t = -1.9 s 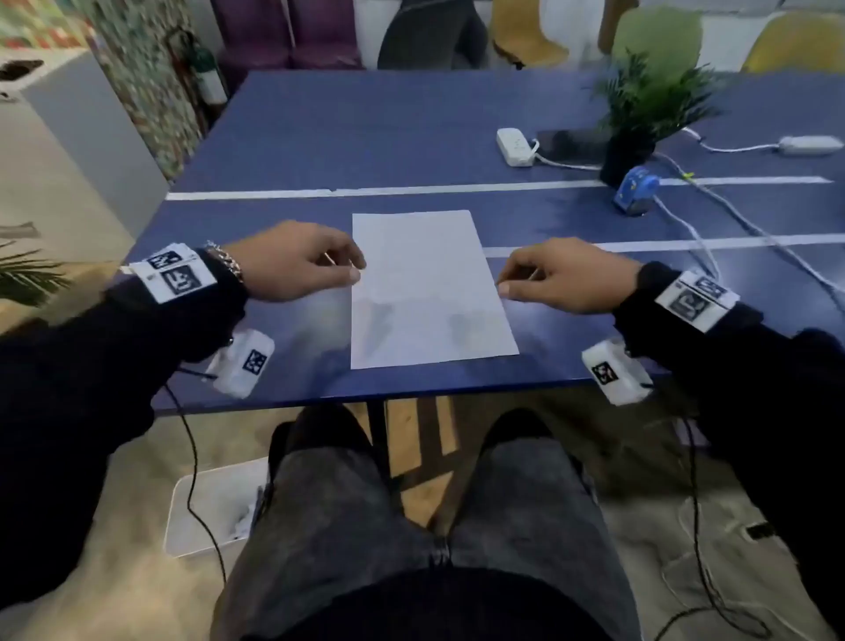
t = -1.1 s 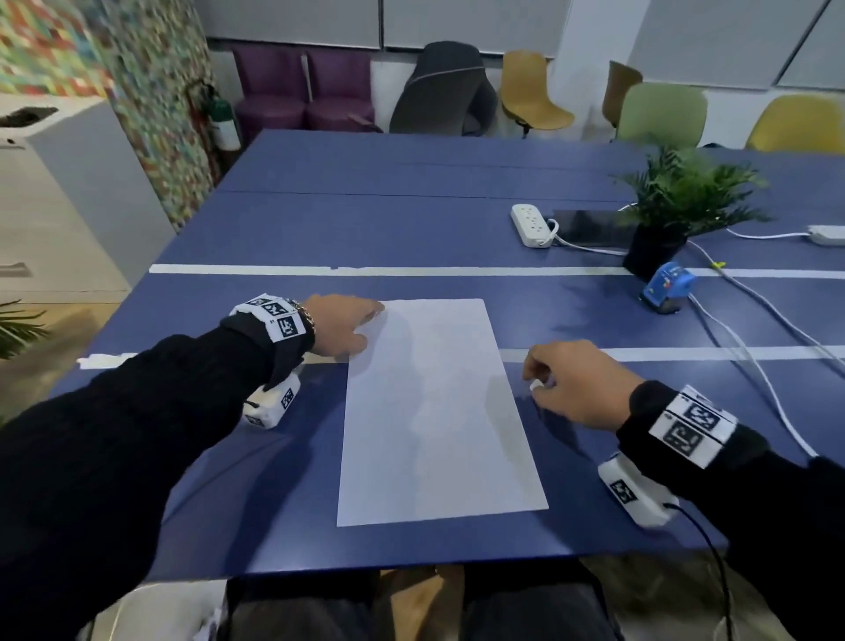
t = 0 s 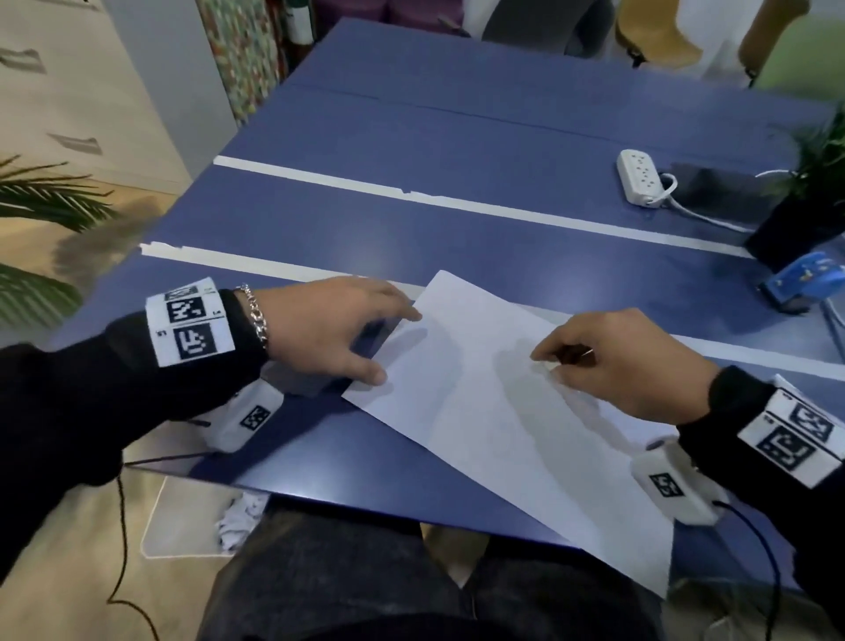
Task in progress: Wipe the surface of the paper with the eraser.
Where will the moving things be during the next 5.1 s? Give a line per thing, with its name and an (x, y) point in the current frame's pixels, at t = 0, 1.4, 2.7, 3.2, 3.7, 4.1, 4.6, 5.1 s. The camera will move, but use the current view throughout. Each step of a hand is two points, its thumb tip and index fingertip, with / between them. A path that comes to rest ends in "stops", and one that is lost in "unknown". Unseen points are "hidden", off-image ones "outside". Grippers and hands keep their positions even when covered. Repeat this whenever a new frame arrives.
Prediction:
small white eraser: (552, 367) (420, 397) (432, 344) (416, 373) (424, 359) (422, 355) (400, 384) (414, 344)
left hand: (387, 377)/(417, 316) (390, 413)/(437, 304) (389, 413)/(433, 300) (387, 415)/(432, 299) (389, 414)/(434, 301) (369, 412)/(427, 302) (368, 410)/(427, 299) (367, 412)/(431, 308)
right hand: (559, 370)/(536, 360) (426, 393)/(420, 392) (442, 342)/(442, 348) (422, 368)/(425, 371) (428, 358)/(431, 361) (428, 352)/(429, 354) (404, 380)/(404, 381) (420, 343)/(422, 349)

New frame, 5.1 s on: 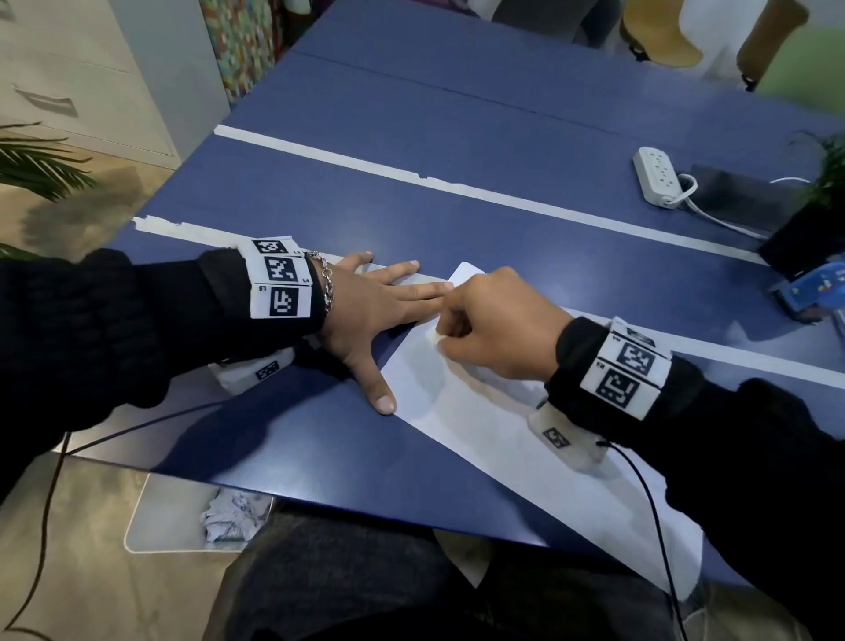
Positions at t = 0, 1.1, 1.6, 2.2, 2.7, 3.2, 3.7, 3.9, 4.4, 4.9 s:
small white eraser: (440, 341) (455, 345) (439, 386) (456, 364) (426, 400) (435, 358) (421, 372) (436, 356) (446, 375) (443, 375)
right hand: (446, 341)/(448, 347) (461, 343)/(461, 343) (449, 380)/(444, 381) (465, 361)/(463, 365) (433, 395)/(429, 397) (443, 355)/(446, 362) (434, 369)/(436, 373) (443, 356)/(443, 357) (457, 372)/(451, 373) (451, 373)/(449, 376)

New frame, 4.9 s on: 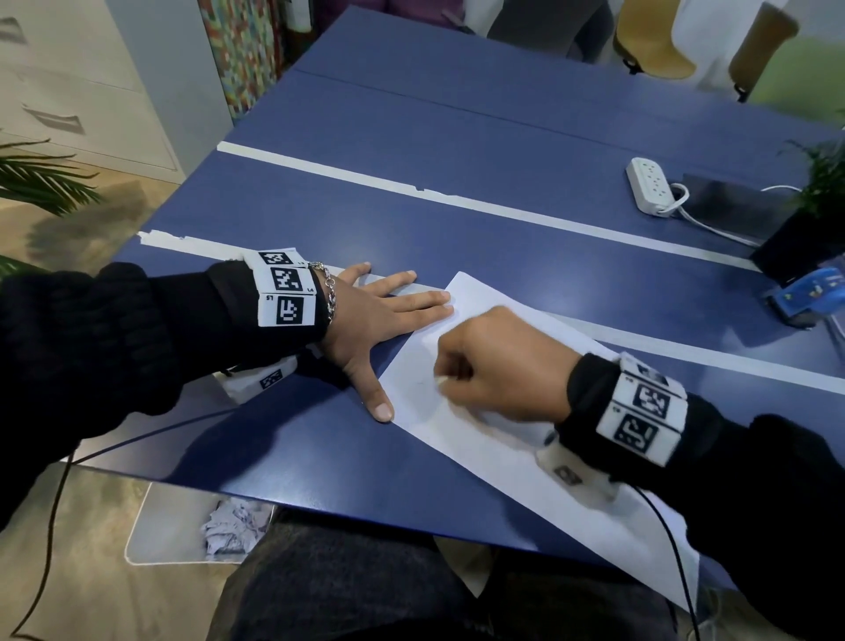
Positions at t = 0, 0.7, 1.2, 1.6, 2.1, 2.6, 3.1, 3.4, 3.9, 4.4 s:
white sheet of paper: (536, 431) (537, 431) (537, 431) (538, 432) (549, 424) (581, 460) (610, 479) (574, 469) (564, 473) (564, 467)
small white eraser: (440, 382) (427, 372) (442, 364) (440, 384) (581, 404) (634, 459) (638, 473) (617, 465) (521, 361) (516, 378)
left hand: (385, 420)/(445, 305) (385, 422)/(447, 310) (384, 422)/(444, 305) (383, 421)/(443, 306) (391, 401)/(456, 279) (460, 339)/(491, 278) (502, 407)/(531, 324) (482, 411)/(514, 322) (472, 419)/(513, 322) (475, 421)/(521, 322)
right hand: (447, 380)/(446, 383) (438, 372)/(437, 373) (449, 362)/(449, 362) (448, 378)/(447, 380) (586, 408)/(589, 403) (644, 469)/(649, 469) (652, 479)/(648, 476) (625, 468)/(619, 462) (527, 357)/(526, 356) (527, 377)/(525, 379)

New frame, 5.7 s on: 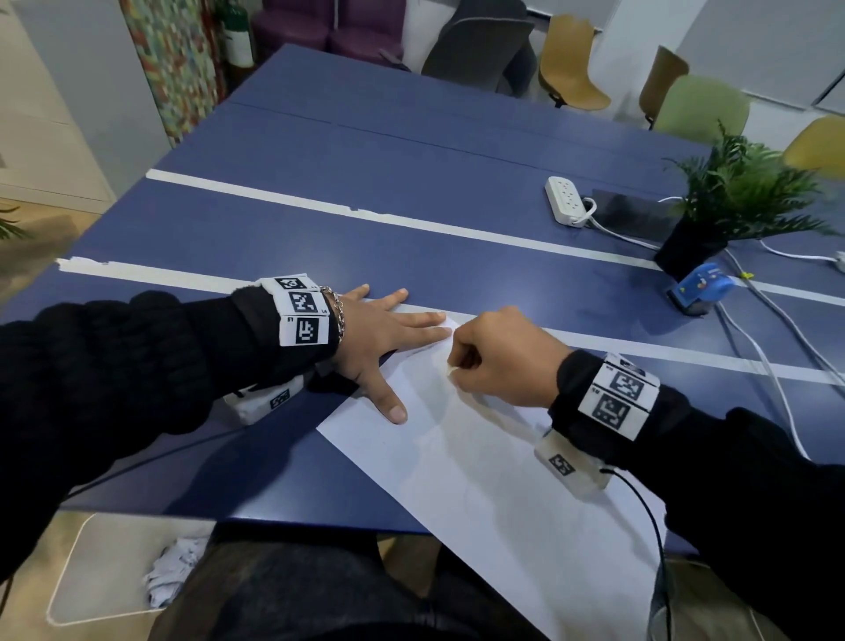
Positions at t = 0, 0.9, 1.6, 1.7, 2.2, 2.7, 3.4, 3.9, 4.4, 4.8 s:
white sheet of paper: (499, 457) (500, 460) (503, 460) (502, 457) (500, 455) (501, 455) (501, 456) (499, 457) (499, 459) (457, 454)
small white eraser: (452, 371) (461, 387) (453, 385) (469, 364) (441, 397) (451, 354) (449, 349) (462, 342) (446, 359) (481, 357)
left hand: (402, 420)/(448, 328) (403, 419)/(447, 327) (406, 420)/(450, 332) (406, 420)/(450, 332) (406, 418)/(442, 319) (408, 418)/(443, 318) (407, 418)/(442, 318) (406, 418)/(439, 319) (407, 418)/(441, 320) (381, 376)/(438, 297)
right hand: (460, 369)/(461, 371) (468, 385)/(465, 385) (460, 382)/(461, 384) (475, 365)/(477, 365) (447, 395)/(448, 395) (458, 357)/(458, 356) (456, 348)/(455, 347) (469, 340)/(470, 340) (456, 356)/(454, 354) (486, 358)/(489, 354)

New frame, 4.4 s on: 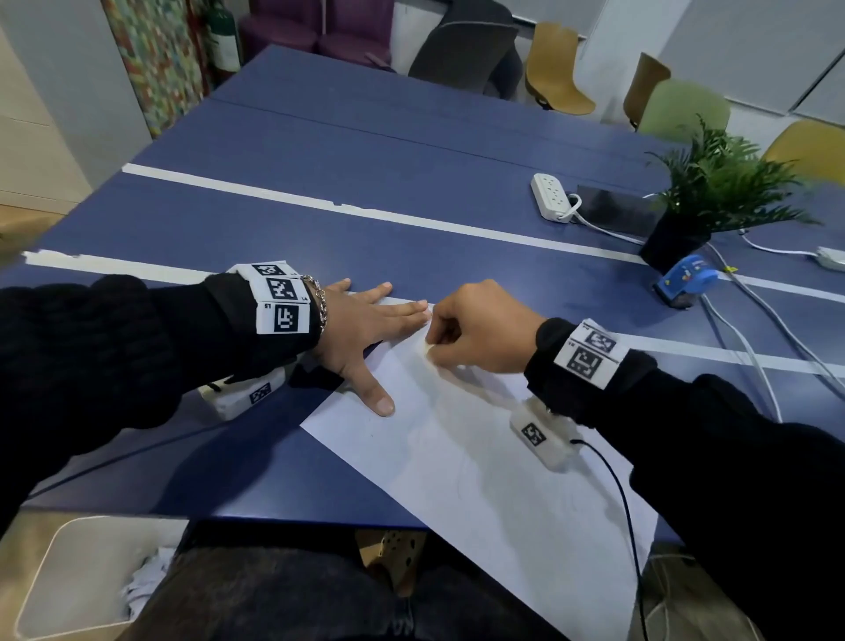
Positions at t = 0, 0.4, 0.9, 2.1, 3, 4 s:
white sheet of paper: (485, 452) (441, 449) (420, 446) (418, 450) (424, 444) (451, 432)
small white eraser: (429, 350) (466, 349) (473, 350) (456, 342) (501, 374) (442, 326)
left hand: (389, 411)/(425, 313) (363, 369)/(422, 289) (401, 395)/(443, 309) (400, 398)/(445, 307) (341, 301)/(398, 283) (415, 389)/(442, 296)
right hand: (439, 347)/(438, 346) (471, 349)/(473, 346) (480, 350)/(479, 348) (463, 340)/(466, 343) (507, 381)/(512, 383) (447, 329)/(452, 326)

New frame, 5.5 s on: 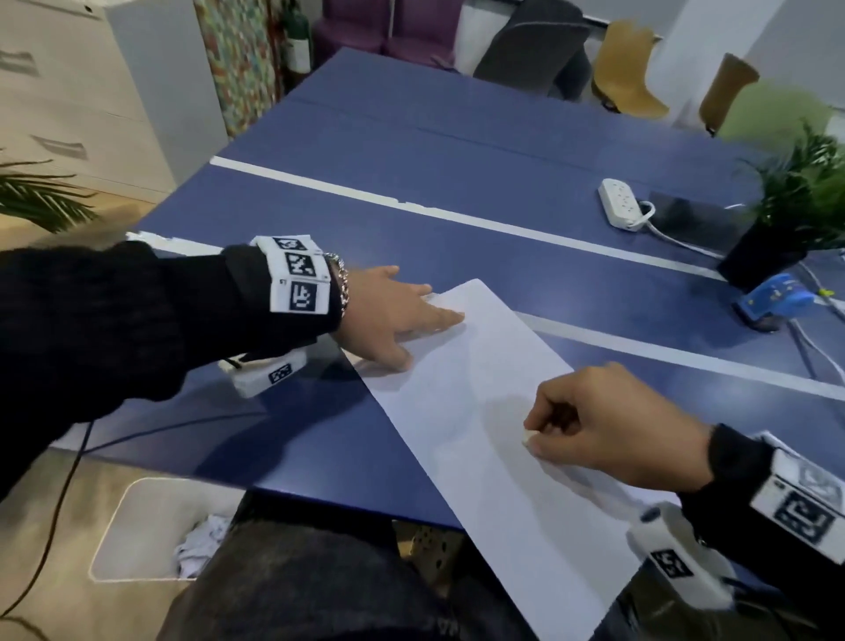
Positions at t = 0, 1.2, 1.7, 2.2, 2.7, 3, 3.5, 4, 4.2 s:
small white eraser: (529, 437) (450, 422) (462, 393) (469, 411) (457, 422) (452, 423) (467, 391) (470, 427) (478, 411)
left hand: (409, 354)/(457, 310) (417, 449)/(469, 341) stops
right hand: (532, 443)/(538, 440) (452, 423)/(452, 416) (467, 396)/(466, 391) (474, 411)/(471, 409) (463, 417)/(462, 416) (457, 419)/(460, 417) (471, 392)/(474, 389) (472, 424)/(473, 419) (483, 410)/(481, 406)

